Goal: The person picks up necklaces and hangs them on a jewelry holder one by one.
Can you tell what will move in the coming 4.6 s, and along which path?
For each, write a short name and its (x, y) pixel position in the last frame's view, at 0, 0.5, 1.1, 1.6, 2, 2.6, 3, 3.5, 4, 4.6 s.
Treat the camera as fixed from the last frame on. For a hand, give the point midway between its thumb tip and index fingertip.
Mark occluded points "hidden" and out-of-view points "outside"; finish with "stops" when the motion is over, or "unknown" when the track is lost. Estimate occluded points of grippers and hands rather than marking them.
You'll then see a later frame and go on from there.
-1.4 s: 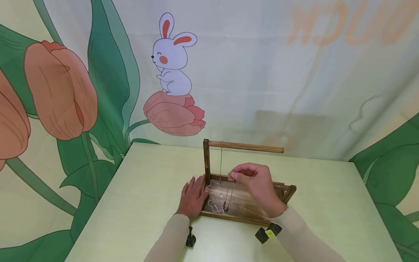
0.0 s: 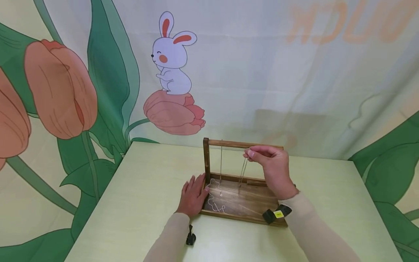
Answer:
necklace with dark pendant: (243, 172) (252, 169) (261, 166) (268, 166) (272, 165) (281, 164) (275, 164) (272, 164) (262, 164) (248, 163)
right hand: (239, 148) (247, 146) (257, 145) (264, 143) (268, 141) (275, 140) (272, 140) (267, 141) (258, 141) (246, 143)

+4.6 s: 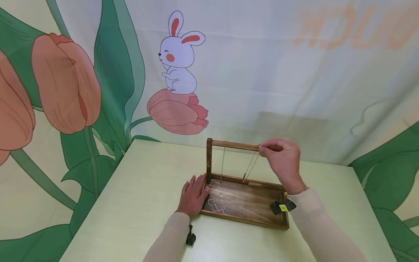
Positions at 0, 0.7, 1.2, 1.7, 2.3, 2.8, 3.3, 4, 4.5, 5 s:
right hand: (249, 145) (241, 144) (240, 144) (241, 145) (231, 158) (215, 183) (216, 184) (215, 191) (217, 190) (220, 190)

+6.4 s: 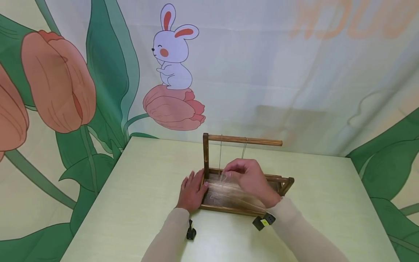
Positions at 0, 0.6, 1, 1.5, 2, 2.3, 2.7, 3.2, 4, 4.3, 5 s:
thin silver chain necklace: (221, 182) (231, 176) (235, 170) (236, 167) (243, 167) (247, 167) (252, 167) (256, 164) (268, 161) (273, 160) (280, 159)
right hand: (218, 168) (225, 158) (229, 154) (232, 148) (236, 146) (241, 145) (246, 144) (253, 142) (263, 140) (266, 138) (273, 135)

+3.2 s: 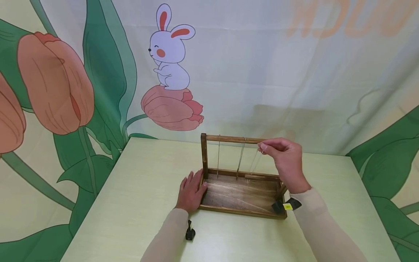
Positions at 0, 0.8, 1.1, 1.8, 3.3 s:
thin silver chain necklace: (255, 164) (267, 161) (271, 160) (279, 159) (262, 159)
right hand: (251, 142) (261, 140) (264, 137) (271, 134) (253, 140)

